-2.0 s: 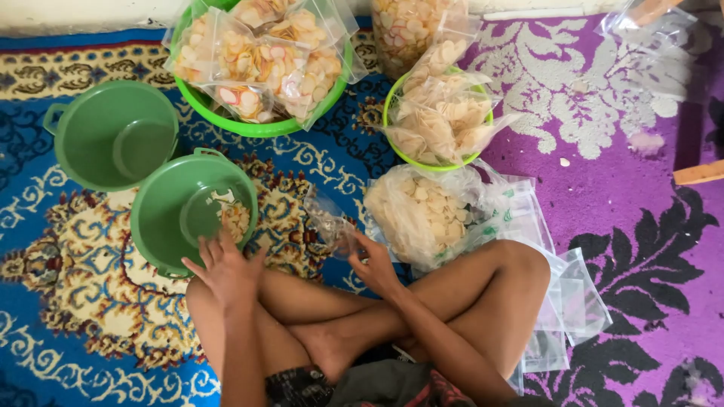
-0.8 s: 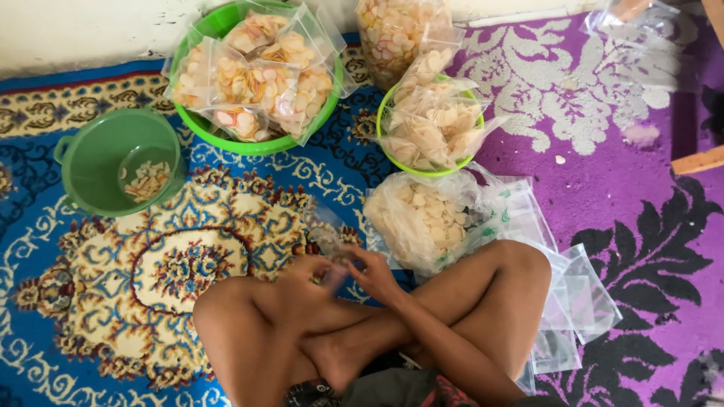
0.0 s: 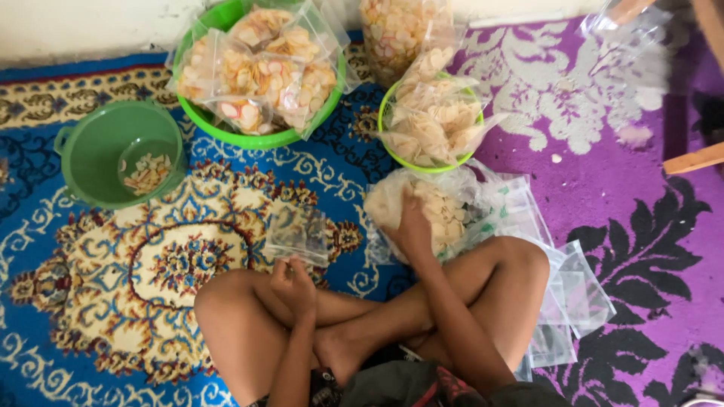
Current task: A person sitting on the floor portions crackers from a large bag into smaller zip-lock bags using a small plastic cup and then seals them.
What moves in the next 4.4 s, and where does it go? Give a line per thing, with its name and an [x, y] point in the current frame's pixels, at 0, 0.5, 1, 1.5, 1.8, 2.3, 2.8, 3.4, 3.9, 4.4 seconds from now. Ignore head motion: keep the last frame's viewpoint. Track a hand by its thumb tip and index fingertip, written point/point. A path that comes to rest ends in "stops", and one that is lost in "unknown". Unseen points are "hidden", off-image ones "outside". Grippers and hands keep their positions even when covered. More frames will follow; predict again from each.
small clear zip-lock bag: [296, 235] [247, 258] [254, 269] [292, 311] [297, 336] [257, 251] [298, 208] [261, 215] [270, 220] [273, 220]
large white plastic bag of pale crackers: [421, 215] [366, 232] [345, 240] [344, 244] [344, 244] [344, 244] [344, 244] [353, 238] stops
left hand: [290, 255]/[303, 266] [245, 264]/[262, 280] [254, 277]/[258, 295] [288, 313]/[291, 296] [314, 354]/[310, 338] [298, 321]/[285, 313] [339, 223]/[312, 184] [279, 205]/[250, 195] [295, 220]/[255, 195] [299, 220]/[259, 195]
right hand: [383, 225]/[408, 188] [319, 275]/[301, 242] [367, 237]/[359, 215] [330, 299]/[318, 269] [318, 355]/[296, 324] [309, 269]/[289, 243] [330, 207]/[320, 201] [363, 233]/[363, 218] [351, 259]/[342, 218] [355, 235]/[343, 224]

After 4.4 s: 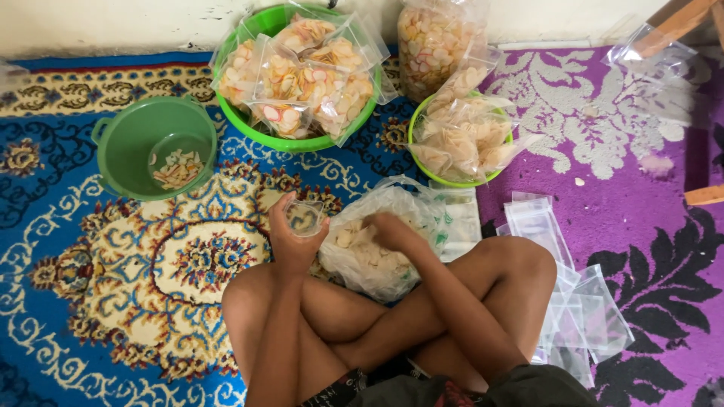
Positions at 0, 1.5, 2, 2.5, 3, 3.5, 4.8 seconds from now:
small clear zip-lock bag: [304, 217] [305, 215] [304, 215] [308, 212] [312, 207] [316, 207] [325, 214]
small cracker fragment: hidden hidden hidden [398, 221] [362, 170] hidden hidden
left hand: [329, 219]/[293, 192] [329, 214]/[295, 190] [326, 213]/[295, 190] [329, 211]/[299, 187] [335, 213]/[303, 188] [337, 215]/[308, 188] [345, 223]/[317, 191]
right hand: [377, 239]/[365, 227] [418, 220]/[397, 211] [399, 218]/[394, 217] [397, 221]/[395, 221] [364, 172]/[380, 168] [368, 219]/[364, 210] [392, 243]/[381, 233]

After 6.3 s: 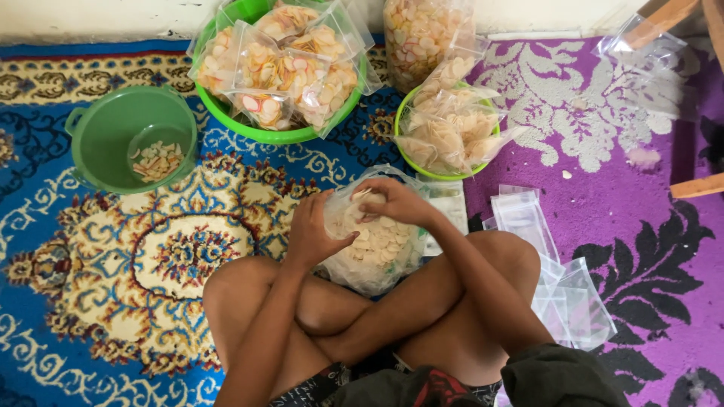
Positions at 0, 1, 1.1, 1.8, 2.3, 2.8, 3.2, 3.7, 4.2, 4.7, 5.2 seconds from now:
small clear zip-lock bag: [339, 217] [344, 219] [342, 218] [249, 269] [263, 247] [303, 226] [310, 221] [320, 190] [342, 186] [335, 198] [322, 204]
handful of pale crackers: [364, 205] [348, 215] [346, 215] [252, 273] [273, 248] [333, 236] [326, 219] [317, 197] [350, 192] [344, 204] hidden
left hand: [359, 236]/[334, 191] [359, 236]/[336, 191] [361, 236]/[335, 191] [266, 260]/[217, 207] [220, 279]/[225, 199] [349, 226]/[329, 203] [360, 231]/[340, 205] [314, 241]/[261, 197] [315, 245]/[262, 193] [313, 210]/[294, 200] [291, 205]/[280, 191]
right hand: [362, 209]/[355, 193] [355, 220]/[346, 202] [355, 217]/[346, 206] [372, 230]/[368, 222] [351, 225]/[338, 212] [341, 240]/[333, 229] [336, 242]/[334, 232] [339, 217]/[337, 191] [368, 201]/[362, 177] [360, 221]/[356, 196] [349, 231]/[342, 219]

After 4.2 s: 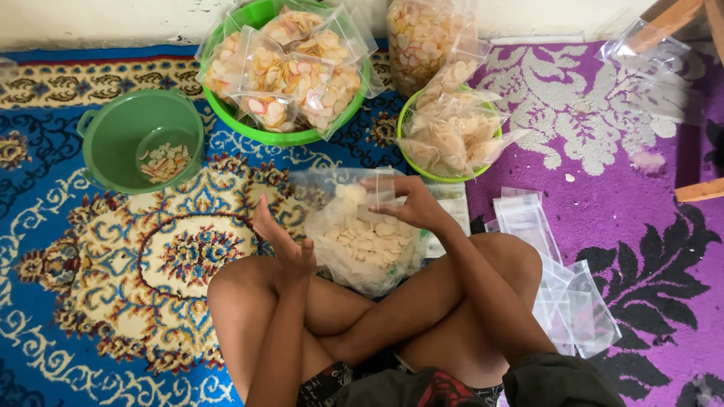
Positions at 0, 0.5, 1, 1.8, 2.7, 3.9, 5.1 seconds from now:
small clear zip-lock bag: [343, 191] [336, 203] [323, 209] [322, 230] [261, 263] [308, 221] [308, 219]
handful of pale crackers: [351, 197] [345, 209] hidden hidden [317, 270] hidden hidden
left hand: [316, 249]/[265, 197] [315, 214]/[296, 205] [293, 209]/[282, 196] [367, 242]/[339, 204] [211, 280]/[244, 202] [331, 230]/[296, 192] [331, 226]/[298, 191]
right hand: [369, 206]/[363, 183] [360, 226]/[357, 201] [350, 236]/[343, 224] [342, 250]/[345, 237] [368, 213]/[365, 210] [390, 268]/[386, 235] [368, 268]/[357, 249]

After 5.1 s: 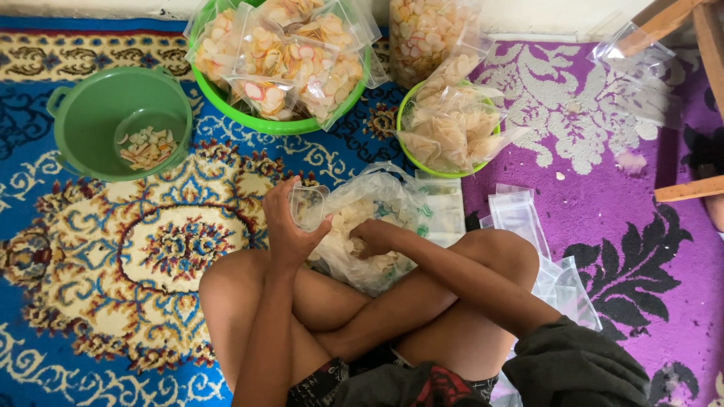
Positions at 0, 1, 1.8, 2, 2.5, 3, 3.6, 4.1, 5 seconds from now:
small clear zip-lock bag: [309, 206] [329, 207] [340, 212] [343, 210] [347, 213] [345, 214] [345, 213] [344, 213] [322, 208]
handful of pale crackers: hidden hidden [374, 195] [368, 197] [367, 201] [360, 211] [357, 213] hidden hidden
left hand: [333, 214]/[299, 177] [349, 218]/[324, 179] [357, 227]/[335, 184] [360, 226]/[338, 185] [363, 232]/[344, 188] [359, 229]/[340, 188] [361, 230]/[340, 187] [361, 230]/[341, 188] [344, 220]/[311, 183]
right hand: [362, 257]/[351, 239] [374, 226]/[366, 213] [373, 183]/[364, 188] [367, 190]/[360, 191] [368, 187]/[357, 191] [358, 204]/[349, 202] [370, 210]/[344, 196] [359, 212]/[346, 199] [377, 241]/[380, 227]

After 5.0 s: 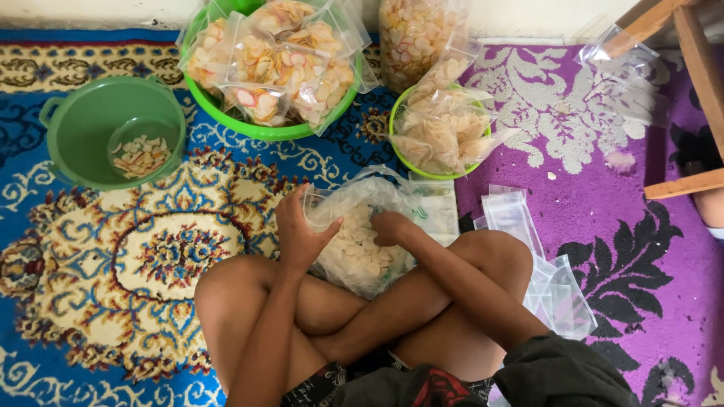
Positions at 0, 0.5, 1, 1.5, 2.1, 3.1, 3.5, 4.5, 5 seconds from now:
small clear zip-lock bag: [320, 209] [320, 211] [324, 210] [324, 211] [327, 209] [332, 212] [337, 215] [341, 220] [341, 220]
handful of pale crackers: hidden hidden hidden hidden [371, 215] [374, 213] [361, 203] [352, 216] hidden
left hand: [343, 221]/[309, 185] [343, 222]/[309, 186] [348, 224]/[314, 187] [346, 219]/[314, 185] [350, 224]/[320, 186] [353, 226]/[325, 187] [357, 231]/[334, 191] stops
right hand: [376, 241]/[378, 227] [372, 273]/[359, 238] [362, 263]/[353, 245] [368, 231]/[357, 225] [379, 205]/[362, 212] [385, 221]/[365, 213] [367, 207]/[350, 193] [368, 217]/[340, 180] [352, 219]/[335, 190]

